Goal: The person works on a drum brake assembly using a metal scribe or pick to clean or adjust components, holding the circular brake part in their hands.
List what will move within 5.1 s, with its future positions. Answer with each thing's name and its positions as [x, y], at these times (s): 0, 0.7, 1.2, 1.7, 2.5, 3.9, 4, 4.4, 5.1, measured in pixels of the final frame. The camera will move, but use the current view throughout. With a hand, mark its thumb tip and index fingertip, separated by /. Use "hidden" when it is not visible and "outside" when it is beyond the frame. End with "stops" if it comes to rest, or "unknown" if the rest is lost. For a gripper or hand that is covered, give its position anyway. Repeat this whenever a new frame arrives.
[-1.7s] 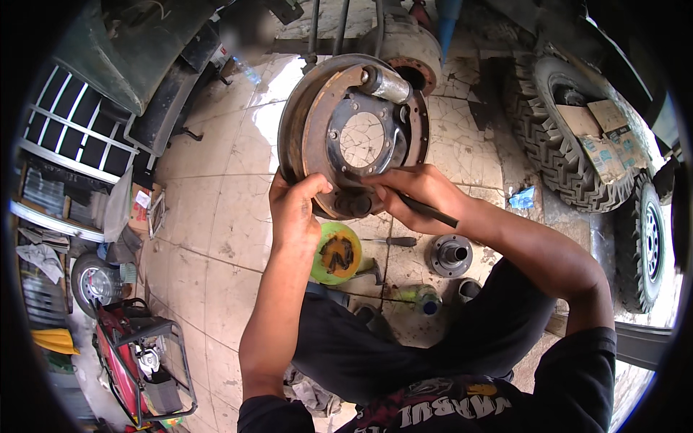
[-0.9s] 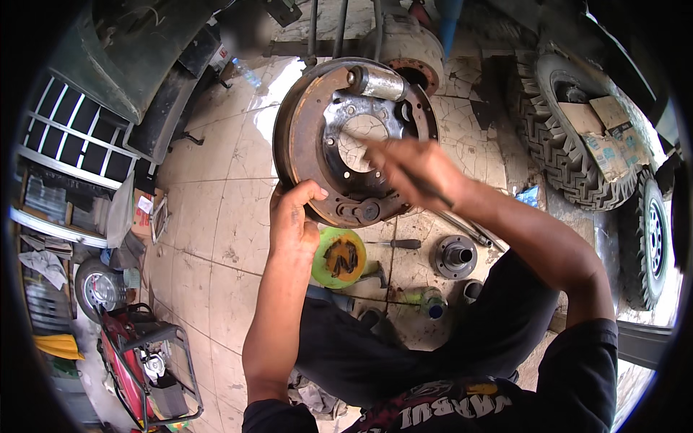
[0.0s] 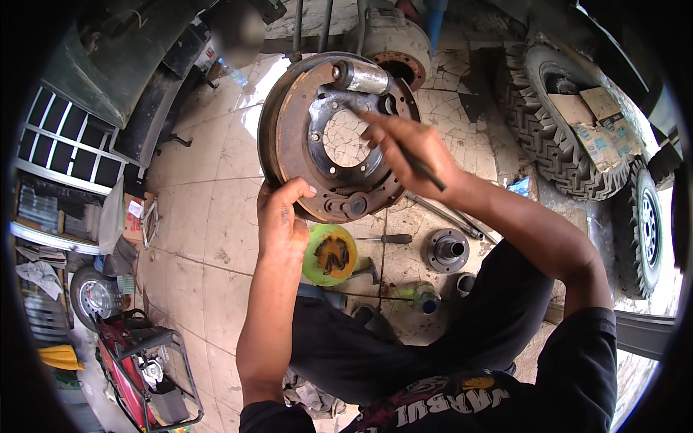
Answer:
thin dark-handled brush tool: [398, 148] [411, 144] [410, 146] [412, 151] [403, 193] [413, 208] [412, 215] [423, 185] [407, 222]
right hand: [380, 141]/[363, 118] [400, 135]/[386, 110] [397, 147]/[385, 114] [402, 148]/[391, 126] [403, 187]/[394, 177] [411, 208]/[397, 198] [415, 213]/[397, 202] [414, 199]/[404, 187] [401, 227]/[384, 218]

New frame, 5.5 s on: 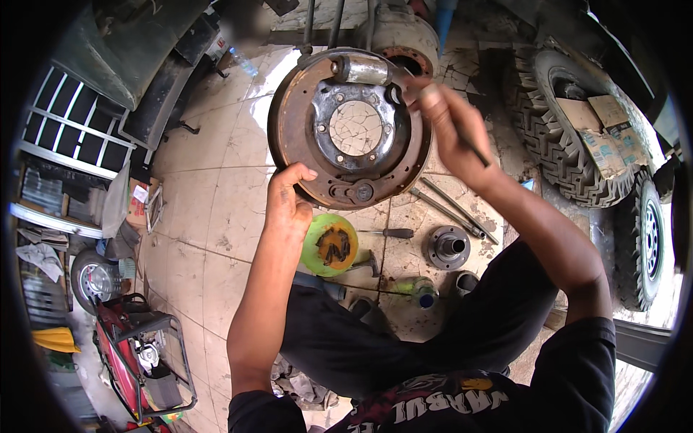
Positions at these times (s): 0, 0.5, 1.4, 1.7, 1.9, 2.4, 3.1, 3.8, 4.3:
rusty round drum brake assembly: [350, 129] [357, 128] [363, 133] [373, 138] [384, 139] [395, 138] [423, 141] [424, 42] [415, 30]
thin dark-handled brush tool: [446, 122] [452, 115] [448, 102] [456, 105] [466, 109] [464, 97] [471, 152] hidden hidden
left hand: [309, 172]/[309, 153] [310, 174]/[315, 151] [265, 139]/[296, 137] [275, 145]/[305, 139] [267, 147]/[316, 129] [312, 110]/[386, 98] [408, 148]/[430, 127] [373, 3]/[374, 21] [345, 5]/[346, 16]
right hand: [427, 98]/[411, 87] [440, 96]/[435, 99] [437, 88]/[431, 91] [446, 89]/[436, 94] [455, 88]/[442, 95] [454, 79]/[436, 88] [467, 128]/[442, 128] [493, 27]/[482, 32] outside/[469, 6]

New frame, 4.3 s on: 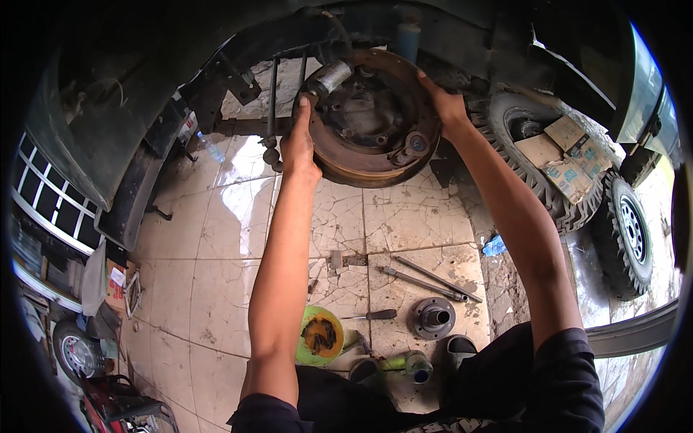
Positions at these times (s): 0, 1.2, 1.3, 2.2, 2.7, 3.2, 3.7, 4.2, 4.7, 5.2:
rusty round drum brake assembly: [370, 116] [363, 118] [356, 123] [368, 118] stops
thin dark-handled brush tool: hidden [480, 133] [481, 151] [370, 218] [401, 226] [414, 227] [394, 231] [384, 238] [419, 219] [440, 192]
left hand: [302, 99]/[303, 108] [318, 114]/[309, 120] [318, 117]/[310, 121] [316, 110]/[312, 116] [313, 109]/[309, 118] [312, 111]/[307, 120] stops
right hand: [418, 73]/[419, 79] [465, 99]/[459, 85] [467, 124]/[452, 104] [362, 204]/[357, 191] [400, 211]/[393, 200] [407, 215]/[406, 201] [391, 222]/[394, 202] [386, 229]/[387, 208] [414, 209]/[416, 190] [432, 183]/[434, 168]

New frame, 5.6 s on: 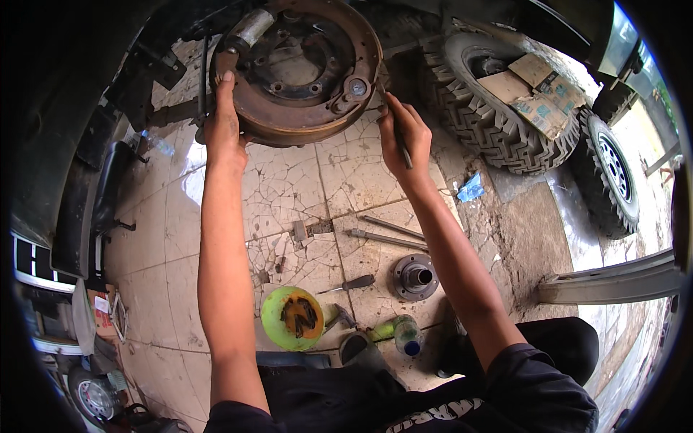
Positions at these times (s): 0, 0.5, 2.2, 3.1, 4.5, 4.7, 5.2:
thin dark-handled brush tool: [396, 124] [400, 175] [358, 191] [335, 193] [375, 174] [353, 189] [352, 187]
left hand: [228, 76]/[228, 89] [229, 75]/[230, 89] [234, 94]/[242, 98] [235, 93]/[247, 97] [255, 104]/[260, 111] [247, 105]/[266, 117] [245, 105]/[256, 108]
right hand: [386, 118]/[387, 98] [392, 168]/[392, 149] [346, 174]/[341, 160] [320, 173]/[312, 161] [363, 158]/[359, 148] [342, 174]/[338, 159] [340, 174]/[338, 156]

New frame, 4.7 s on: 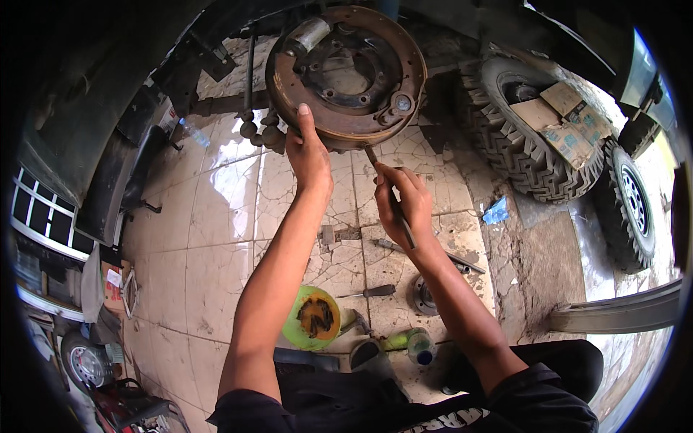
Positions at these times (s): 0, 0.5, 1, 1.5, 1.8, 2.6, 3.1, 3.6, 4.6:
thin dark-handled brush tool: [391, 197] [390, 195] [415, 187] [418, 186] [369, 200] [427, 180] [463, 183] [462, 186] [429, 183]
left hand: [300, 105]/[314, 120] [299, 105]/[305, 109] [300, 103]/[302, 111] [298, 108]/[307, 108] [301, 105]/[318, 116] [305, 104]/[306, 118] [304, 108]/[315, 117] [307, 122]/[325, 124] [294, 108]/[295, 106]
right hand: [383, 182]/[381, 167] [381, 181]/[381, 165] [406, 169]/[405, 158] [404, 168]/[405, 158] [361, 183]/[360, 171] [419, 162]/[418, 155] [453, 165]/[452, 160] [456, 164]/[445, 163] [414, 164]/[414, 153]

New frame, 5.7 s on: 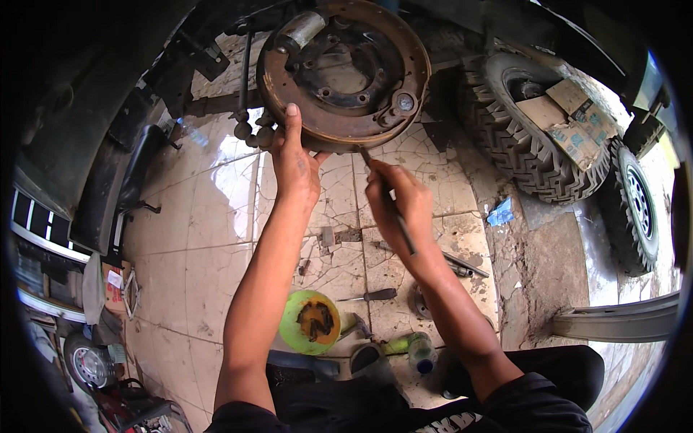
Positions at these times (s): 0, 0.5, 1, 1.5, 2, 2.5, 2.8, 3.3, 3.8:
thin dark-handled brush tool: [389, 202] [414, 193] [422, 163] [425, 156] [419, 162] [388, 180] [389, 178] [395, 177] [417, 169]
left hand: [291, 105]/[295, 104] [292, 108]/[297, 110] [294, 105]/[305, 108] [297, 105]/[308, 109] [299, 104]/[307, 105] [299, 104]/[308, 105] [293, 107]/[304, 109] [297, 106]/[312, 116] [297, 105]/[314, 117]
right hand: [375, 178]/[374, 164] [396, 171]/[395, 158] [398, 156]/[390, 153] [404, 149]/[397, 151] [394, 152]/[385, 155] [363, 164]/[360, 156] [369, 168]/[365, 160] [376, 163]/[368, 159] [404, 158]/[395, 158]

